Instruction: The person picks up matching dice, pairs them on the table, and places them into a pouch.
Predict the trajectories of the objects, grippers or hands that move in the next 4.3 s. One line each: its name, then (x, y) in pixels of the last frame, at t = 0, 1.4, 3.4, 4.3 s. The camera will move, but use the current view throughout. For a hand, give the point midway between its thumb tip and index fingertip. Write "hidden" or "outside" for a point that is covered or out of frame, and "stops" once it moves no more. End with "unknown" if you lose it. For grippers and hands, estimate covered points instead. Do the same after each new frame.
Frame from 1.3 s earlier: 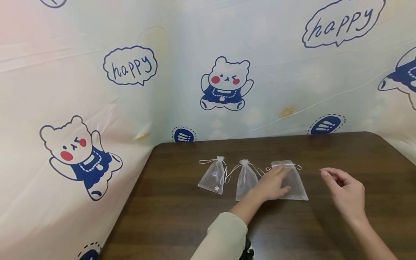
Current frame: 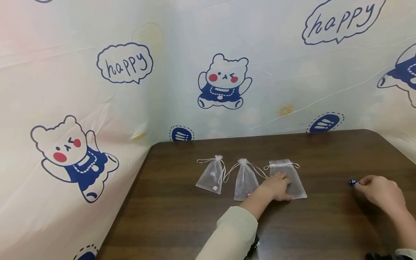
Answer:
blue die with white pips: (352, 183) (352, 183) (353, 184) (326, 181)

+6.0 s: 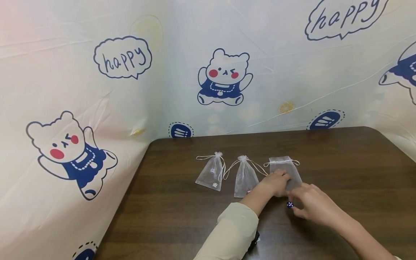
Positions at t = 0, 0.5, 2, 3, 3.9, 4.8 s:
sheer white drawstring pouch: (288, 174) (288, 174) (287, 175) (300, 170) (302, 170) (277, 180)
blue die with white pips: (290, 205) (288, 213) (290, 216) stops
left hand: (287, 186) (287, 186) (284, 188) (297, 183) (264, 153) (263, 170)
right hand: (286, 207) (285, 217) (288, 208) (309, 168) (312, 171) (295, 185)

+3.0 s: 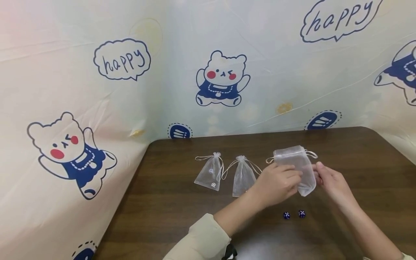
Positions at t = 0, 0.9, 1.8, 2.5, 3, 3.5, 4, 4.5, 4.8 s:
sheer white drawstring pouch: (296, 169) (298, 169) (274, 179) (268, 179) (267, 182) (268, 189) (271, 193) (271, 189) (269, 184)
blue die with white pips: (302, 214) (302, 214) (302, 214) (301, 213) (303, 200) (309, 175) (297, 166) (267, 205) (267, 197)
left hand: (293, 182) (260, 153) (260, 169) (255, 167) (254, 169) (257, 176) (261, 179) (262, 179) (257, 174)
right hand: (305, 167) (308, 170) (292, 184) (295, 213) (297, 201) (305, 178) (295, 170) (288, 173) (293, 174)

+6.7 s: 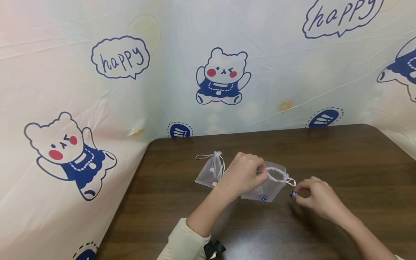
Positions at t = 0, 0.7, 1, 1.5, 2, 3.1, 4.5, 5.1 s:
sheer white drawstring pouch: (268, 183) (270, 187) (271, 189) (272, 191) (270, 185) (273, 183) (283, 181) (284, 182)
blue die with white pips: (264, 198) (265, 201) (266, 203) (268, 204) (258, 197) (268, 195) (282, 196) (285, 195)
blue die with white pips: (293, 194) (306, 170) (307, 164) (290, 172) (262, 197) (274, 195) (288, 197) (291, 196)
left hand: (257, 173) (258, 177) (259, 178) (263, 180) (260, 177) (263, 175) (258, 170) (253, 169)
right hand: (290, 196) (305, 175) (305, 169) (289, 175) (293, 173) (297, 186) (317, 176) (330, 173)

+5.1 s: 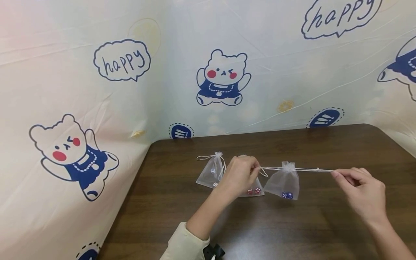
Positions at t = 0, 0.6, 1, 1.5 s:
right hand: (330, 173) (336, 173) (327, 163) (321, 167)

